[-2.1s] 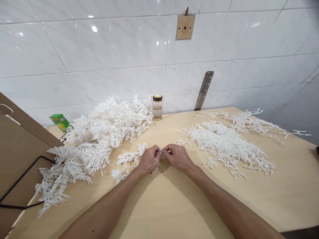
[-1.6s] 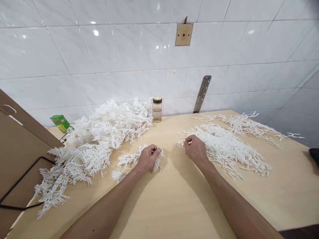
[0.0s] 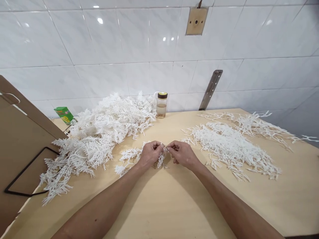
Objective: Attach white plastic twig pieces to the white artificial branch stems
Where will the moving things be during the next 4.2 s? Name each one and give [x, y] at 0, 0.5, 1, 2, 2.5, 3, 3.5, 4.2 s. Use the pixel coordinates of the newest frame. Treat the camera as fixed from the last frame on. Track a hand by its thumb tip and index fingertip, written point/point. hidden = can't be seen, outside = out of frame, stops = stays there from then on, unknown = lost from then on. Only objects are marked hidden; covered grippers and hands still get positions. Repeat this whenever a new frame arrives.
right hand: [168, 149]/[168, 150] [168, 146]/[168, 148] [166, 146]/[166, 146] [165, 151]/[165, 152] [189, 141]/[188, 140] [175, 141]/[174, 145] [168, 151]/[166, 151] [166, 151]/[168, 153]

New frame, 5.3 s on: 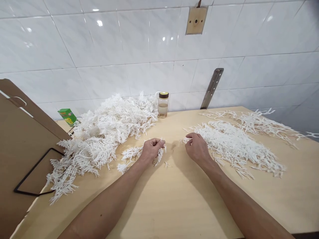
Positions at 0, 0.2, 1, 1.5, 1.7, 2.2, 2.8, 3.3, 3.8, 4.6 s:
small white plastic branch sprig: [160, 152] [161, 152] [163, 153] [161, 152] [162, 154] [165, 150] [165, 149] [166, 151] stops
left hand: [166, 140]/[163, 147] [167, 141]/[164, 147] [166, 142]/[163, 147] [162, 139]/[162, 143] [165, 140]/[164, 144] [166, 145]/[167, 141] [172, 151]/[168, 152] [170, 152]/[169, 154] [170, 152]/[168, 155] [172, 153]/[170, 157]
right hand: [187, 143]/[186, 139] [173, 144]/[173, 146] [172, 149]/[173, 148] [166, 146]/[166, 151] [162, 152]/[164, 155] [171, 150]/[172, 147] [174, 148]/[174, 146] [172, 148]/[172, 146] [170, 151]/[172, 153] [174, 153]/[172, 155]

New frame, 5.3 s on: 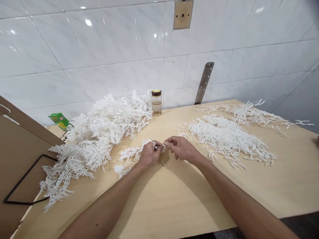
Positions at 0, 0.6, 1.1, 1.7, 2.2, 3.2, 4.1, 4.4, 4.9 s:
right hand: [166, 143]/[166, 145] [166, 147]/[165, 149] [174, 143]/[172, 144] [162, 145]/[165, 147] [165, 149]/[166, 151] [166, 146]/[165, 148] [177, 139]/[174, 141] [168, 142]/[167, 140] [163, 145]/[164, 146]

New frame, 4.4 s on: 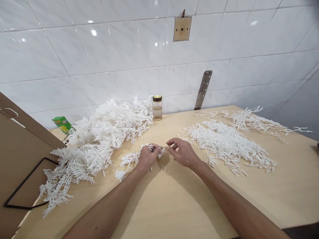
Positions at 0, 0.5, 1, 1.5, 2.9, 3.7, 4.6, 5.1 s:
right hand: [169, 146]/[168, 145] [164, 149]/[165, 150] [164, 150]/[164, 149] [164, 149]/[164, 151] [165, 149]/[164, 151] [166, 151]/[165, 154] [174, 143]/[172, 140] [167, 148]/[166, 150]

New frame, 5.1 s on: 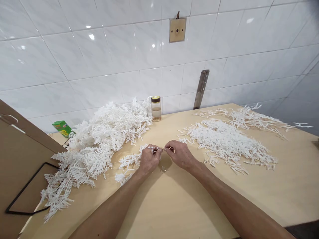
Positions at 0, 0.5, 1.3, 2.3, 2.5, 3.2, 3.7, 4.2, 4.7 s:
small white plastic branch sprig: [157, 150] [157, 150] [157, 155] [163, 152] [165, 152] [163, 150] [163, 153] [163, 154] [164, 151]
left hand: [161, 150]/[161, 152] [161, 145]/[161, 148] [152, 139]/[159, 145] [155, 139]/[162, 144] [166, 150]/[167, 148] [164, 147]/[162, 152] [163, 149]/[162, 155] [163, 152]/[160, 157] [164, 148]/[162, 153]
right hand: [166, 149]/[166, 151] [189, 139]/[187, 136] [158, 156]/[161, 160] [168, 146]/[168, 146] [166, 146]/[167, 146] [166, 147]/[167, 151] [167, 150]/[167, 152] [169, 153]/[168, 154] [166, 148]/[168, 153]

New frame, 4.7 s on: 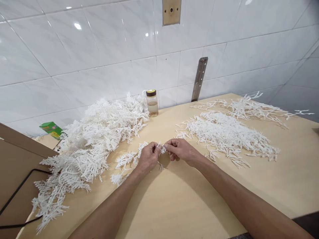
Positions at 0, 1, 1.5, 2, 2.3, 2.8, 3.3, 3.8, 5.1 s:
right hand: [164, 146]/[166, 150] [168, 143]/[169, 147] [165, 148]/[165, 151] [172, 140]/[173, 141] [161, 150]/[161, 150] [165, 147]/[164, 148] [164, 144]/[164, 147] [163, 149]/[162, 153] [165, 149]/[163, 152]

